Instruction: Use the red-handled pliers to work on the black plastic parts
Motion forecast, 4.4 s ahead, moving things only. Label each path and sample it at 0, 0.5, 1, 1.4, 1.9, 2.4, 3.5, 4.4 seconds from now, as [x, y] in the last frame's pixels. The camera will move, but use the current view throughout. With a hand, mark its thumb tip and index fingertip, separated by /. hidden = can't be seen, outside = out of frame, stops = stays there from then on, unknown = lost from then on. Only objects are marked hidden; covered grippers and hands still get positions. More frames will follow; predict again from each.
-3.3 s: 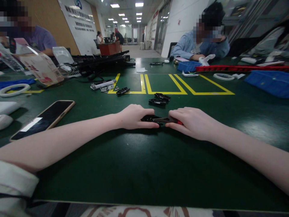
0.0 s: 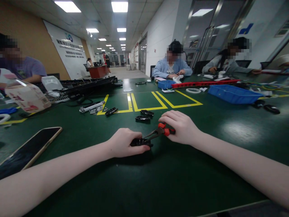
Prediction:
black plastic part: [140, 143] [140, 135] stops
left hand: [149, 148]/[137, 146] [148, 138]/[136, 140] [148, 136]/[136, 138] [148, 136]/[136, 138] [147, 136]/[135, 137] [147, 136]/[136, 136] [146, 138]/[135, 135] [147, 142]/[135, 136]
right hand: [166, 128]/[160, 123] [161, 127]/[157, 122] [161, 127]/[158, 122] [161, 126]/[158, 121] [160, 127]/[157, 123] [161, 129]/[159, 125] stops

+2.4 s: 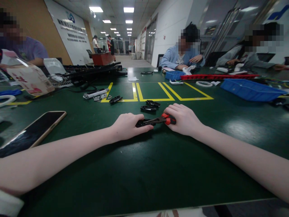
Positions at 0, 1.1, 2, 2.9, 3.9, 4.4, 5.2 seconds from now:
left hand: [153, 127]/[140, 126] [151, 128]/[140, 125] [152, 132]/[140, 126] [151, 128]/[144, 123] [151, 129]/[150, 121] stops

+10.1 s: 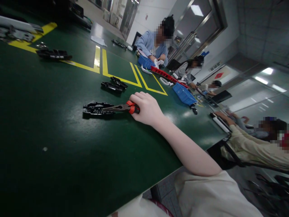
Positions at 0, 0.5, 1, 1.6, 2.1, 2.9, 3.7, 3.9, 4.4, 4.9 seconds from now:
black plastic part: [98, 110] [98, 110] [98, 110] [96, 109] [94, 112] [93, 111] [93, 112] [93, 111] [92, 110] [91, 108]
right hand: [131, 108]/[129, 105] [131, 109]/[128, 105] [131, 108]/[130, 105] [131, 109]/[130, 106] [129, 110]/[128, 108] [130, 110]/[129, 107] [130, 110]/[129, 107] [130, 110]/[129, 107] [129, 110]/[127, 105] [120, 113]/[128, 104]

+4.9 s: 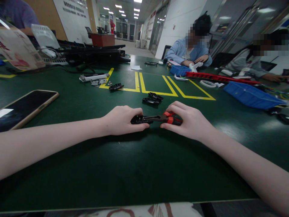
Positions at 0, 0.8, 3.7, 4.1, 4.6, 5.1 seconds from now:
right hand: [161, 124]/[167, 117] [161, 124]/[168, 120] stops

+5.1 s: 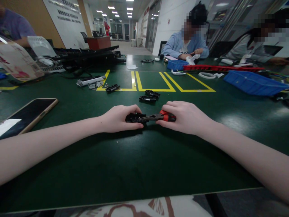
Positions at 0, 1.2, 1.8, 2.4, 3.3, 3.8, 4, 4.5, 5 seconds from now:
left hand: [143, 126]/[142, 117] [143, 126]/[142, 117] [143, 127]/[141, 115] [143, 124]/[140, 116] [140, 127]/[141, 119] [138, 134]/[144, 123] [139, 134]/[144, 123] [140, 131]/[143, 121] [141, 131]/[143, 121]
right hand: [157, 121]/[165, 117] [157, 121]/[164, 116] [154, 121]/[159, 114] [154, 119]/[160, 115] [153, 121]/[159, 116] [154, 122]/[157, 115] [157, 118]/[158, 114] stops

